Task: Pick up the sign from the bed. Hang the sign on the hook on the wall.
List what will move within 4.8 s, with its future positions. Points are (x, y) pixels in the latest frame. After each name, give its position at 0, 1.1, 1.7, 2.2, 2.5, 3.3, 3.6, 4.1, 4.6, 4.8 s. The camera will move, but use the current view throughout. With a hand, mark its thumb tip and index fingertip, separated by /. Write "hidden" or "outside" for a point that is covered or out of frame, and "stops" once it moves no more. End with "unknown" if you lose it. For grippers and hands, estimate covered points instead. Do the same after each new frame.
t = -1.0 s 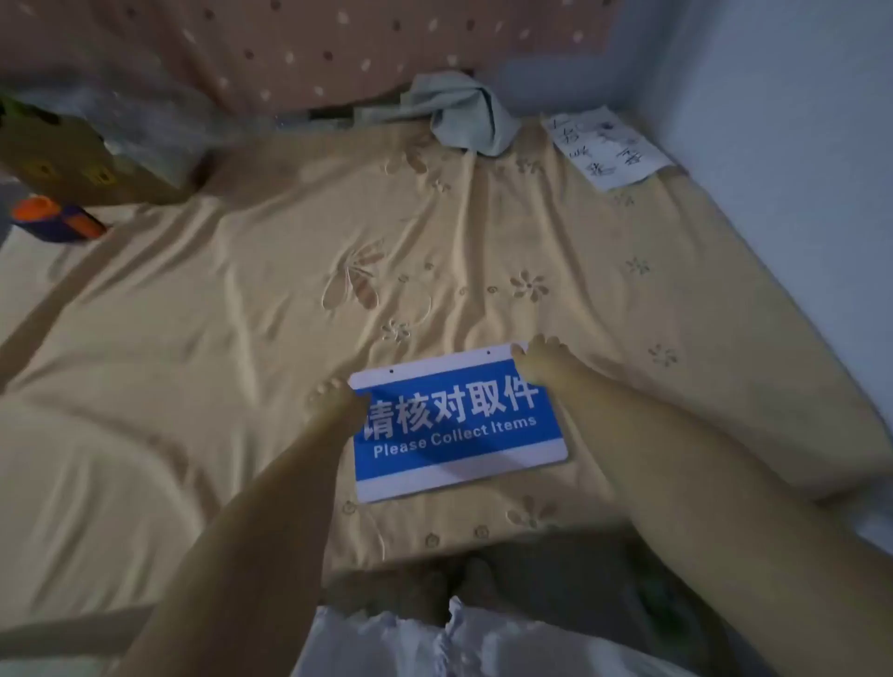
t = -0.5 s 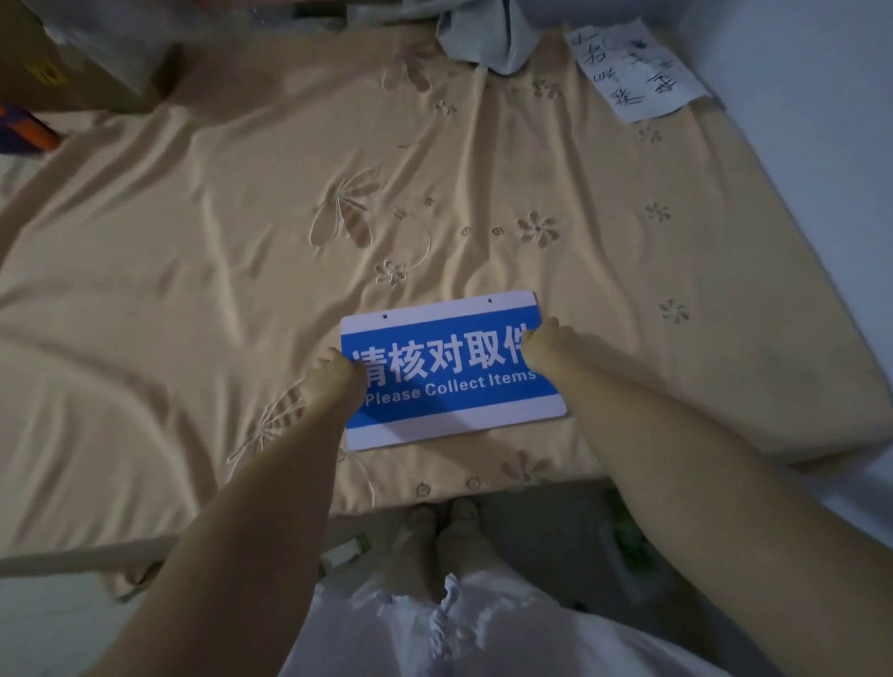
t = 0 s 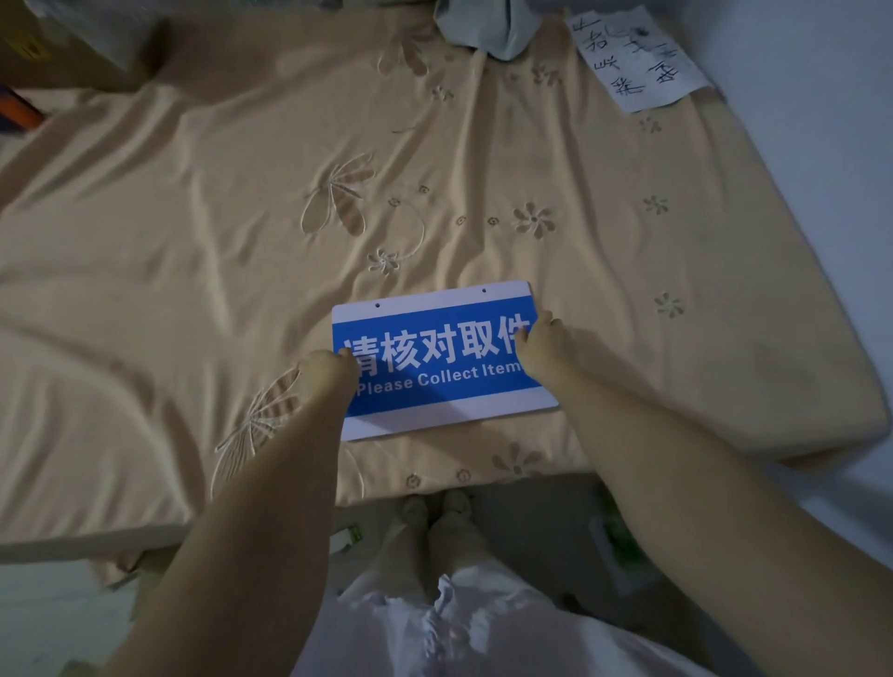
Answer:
blue and white sign: (440, 359) (466, 164) (559, 6) outside outside hidden hidden hidden hidden hidden
left hand: (341, 350)/(332, 374) (337, 116)/(306, 88) outside outside outside unknown
right hand: (523, 326)/(542, 326) (574, 167)/(606, 125) (715, 42)/outside outside outside unknown

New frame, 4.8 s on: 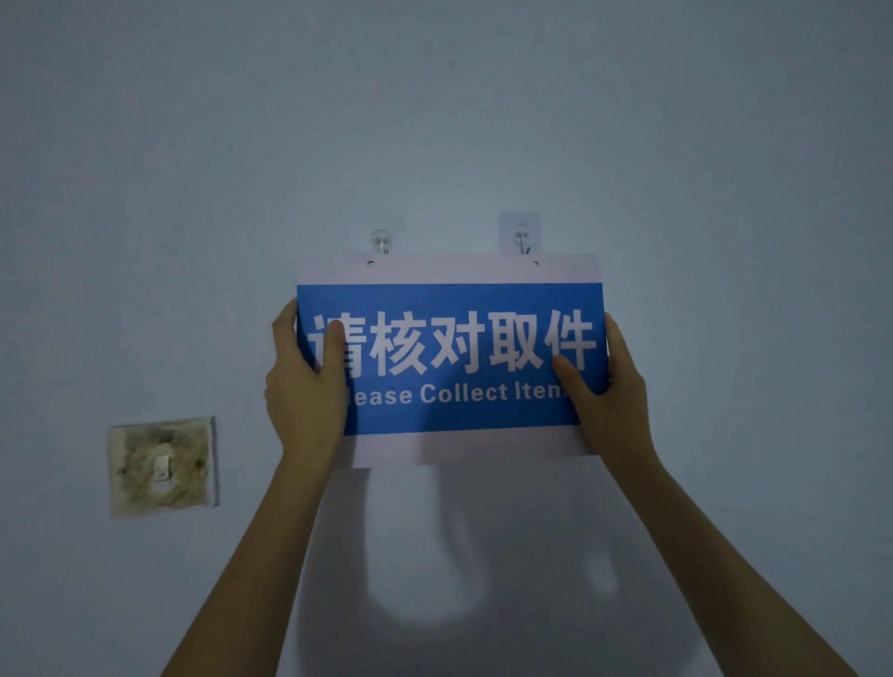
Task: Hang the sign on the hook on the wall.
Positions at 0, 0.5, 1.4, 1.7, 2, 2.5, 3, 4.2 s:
blue and white sign: (453, 356) (458, 339) (452, 338) (454, 353) (463, 336) (460, 351) (462, 344) (455, 344)
left hand: (330, 322)/(299, 298) (345, 309)/(313, 271) (334, 302)/(306, 264) (337, 317)/(309, 277) (342, 301)/(313, 261) (346, 312)/(319, 272) (355, 319)/(325, 284) (353, 327)/(324, 285)
right hand: (559, 356)/(594, 311) (555, 336)/(584, 296) (547, 339)/(572, 297) (551, 355)/(582, 306) (562, 336)/(596, 287) (556, 352)/(579, 306) (564, 335)/(592, 291) (551, 339)/(578, 304)

